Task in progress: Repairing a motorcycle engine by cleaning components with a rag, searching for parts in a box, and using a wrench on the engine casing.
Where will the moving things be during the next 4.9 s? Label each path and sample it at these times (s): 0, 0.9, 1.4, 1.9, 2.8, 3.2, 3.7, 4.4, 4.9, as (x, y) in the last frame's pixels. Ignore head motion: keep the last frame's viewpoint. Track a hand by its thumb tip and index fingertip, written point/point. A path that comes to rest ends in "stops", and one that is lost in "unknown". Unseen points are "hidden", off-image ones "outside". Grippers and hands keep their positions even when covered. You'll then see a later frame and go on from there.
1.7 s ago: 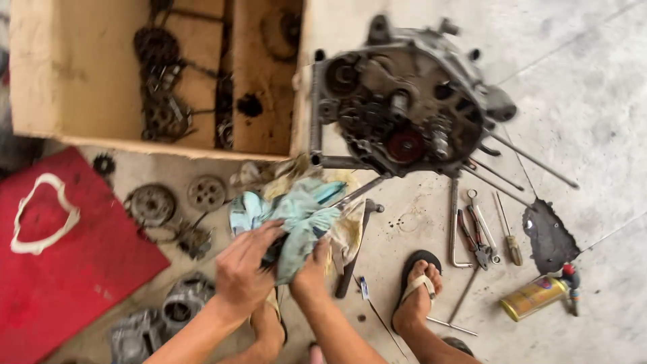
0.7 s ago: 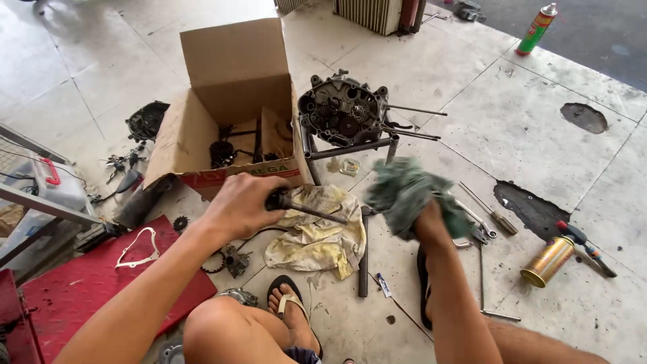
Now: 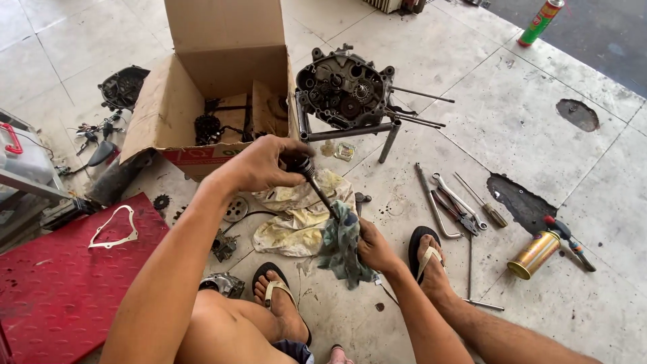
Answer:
teal cleaning rag: (344, 248) (384, 206) (351, 191) (370, 196) (378, 209) (320, 230) (367, 218) (354, 251) (354, 251)
gear shift shaft with lever plate: (308, 177) (334, 180) (290, 192) (289, 194) (282, 193) (266, 189) (282, 214) (330, 73) (334, 64)
left hand: (304, 192)/(316, 160) (344, 194)/(346, 175) (342, 205)/(352, 200) (337, 210)/(335, 208) (330, 197)/(338, 189) (321, 201)/(325, 200) (349, 235)/(347, 227) (345, 76)/(333, 63) (343, 76)/(336, 57)
right hand: (347, 233)/(332, 223) (352, 203)/(340, 199) (375, 162)/(362, 154) (340, 200)/(340, 185) (352, 205)/(358, 177) (345, 226)/(338, 202) (364, 219)/(351, 195) (380, 89)/(380, 73) (338, 54)/(342, 51)

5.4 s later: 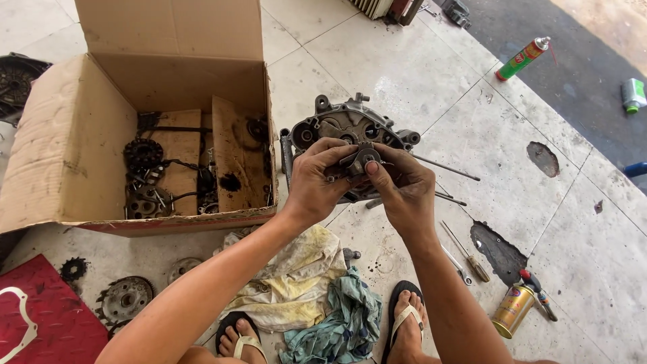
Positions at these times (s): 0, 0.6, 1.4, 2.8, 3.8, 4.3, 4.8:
gear shift shaft with lever plate: (359, 162) (338, 195) (339, 188) (338, 175) stops
left hand: (365, 172)/(358, 147) (342, 212)/(333, 181) (340, 199)/(329, 194) (338, 184)/(331, 179) (333, 177)/(325, 173) stops
right hand: (367, 163)/(370, 146) (338, 199)/(340, 179) (338, 191)/(340, 173) (339, 173)/(342, 159) stops

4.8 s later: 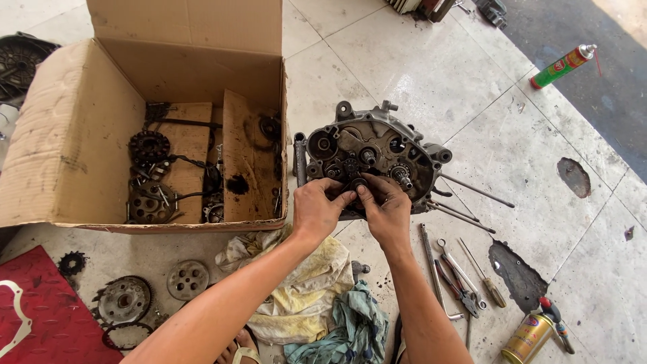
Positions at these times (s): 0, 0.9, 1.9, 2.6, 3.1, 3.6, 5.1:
left hand: (352, 196)/(343, 191) (352, 163)/(352, 156) (340, 162)/(350, 159) (325, 180)/(336, 160) outside outside (94, 217)/(98, 193)
right hand: (358, 187)/(363, 175) (359, 188)/(364, 174) (357, 189)/(363, 174) (365, 211)/(374, 199) (317, 297)/(306, 266) (304, 268)/(301, 255) (223, 233)/(229, 214)

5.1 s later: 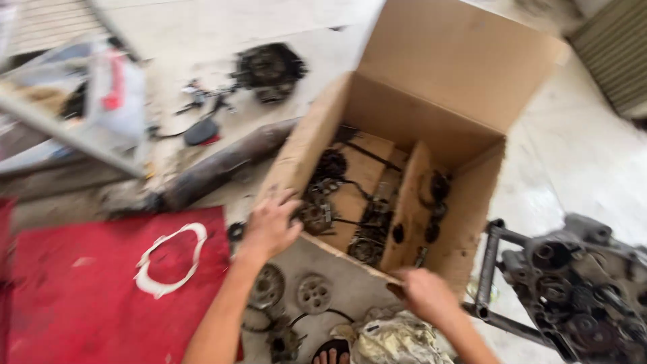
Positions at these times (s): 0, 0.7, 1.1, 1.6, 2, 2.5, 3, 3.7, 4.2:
oil-stained cardboard flap: (412, 207) (412, 207) (415, 210) (437, 211) (435, 210) (417, 209) (414, 213) stops
left hand: (297, 225)/(304, 204) (394, 174)/(402, 167) (406, 204)/(390, 193) (420, 222)/(429, 208) (409, 227)/(428, 201) (424, 205)/(404, 203) (438, 222)/(451, 211) (348, 181)/(345, 165) (315, 201)/(315, 193)
right hand: (389, 289)/(396, 271) (398, 285)/(399, 278) (395, 285)/(394, 281) (391, 298)/(392, 279) (407, 280)/(413, 269) (410, 278)/(417, 270) (406, 277)/(426, 290) (403, 276)/(415, 280) (403, 275)/(413, 271)

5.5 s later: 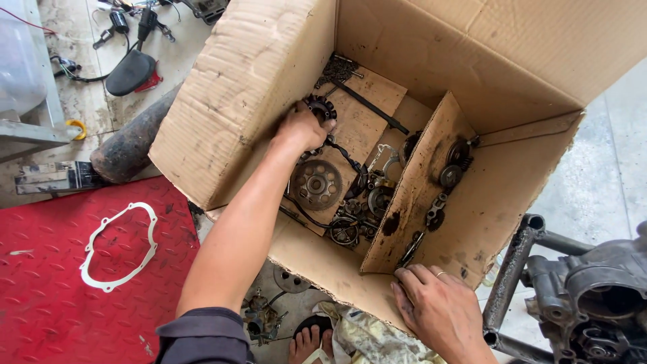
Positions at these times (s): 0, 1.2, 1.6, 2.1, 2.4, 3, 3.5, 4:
black stator coil with cable: (317, 111) (347, 89) stops
left hand: (332, 124)/(296, 100) (313, 120)/(322, 80) (303, 118)/(302, 109) (302, 126)/(304, 116) (333, 135)/(335, 133) outside outside outside
right hand: (395, 286)/(403, 273) (401, 283)/(405, 273) (395, 280)/(400, 271) (397, 278)/(402, 270) (415, 284)/(423, 288) outside outside outside

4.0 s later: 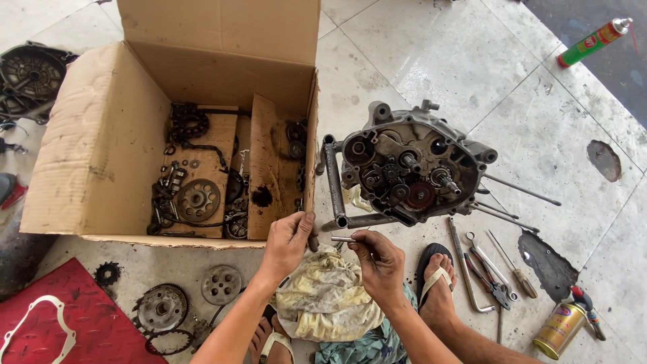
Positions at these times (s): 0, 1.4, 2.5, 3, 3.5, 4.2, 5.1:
yellow-stained white rag: (329, 298) (330, 295) (312, 296) stops
small metal pin: (344, 239) hidden hidden hidden hidden (635, 344) hidden
left hand: (314, 216)/(316, 236) (309, 312)/(310, 315) outside outside (291, 229)/(284, 197) (218, 256)/(205, 247) (224, 232)/(217, 235)
right hand: (352, 248)/(352, 236) (355, 277)/(351, 274) (358, 204)/(361, 210) (408, 271)/(406, 249) outside/(536, 356) (646, 356)/(646, 340) (315, 283)/(301, 270)

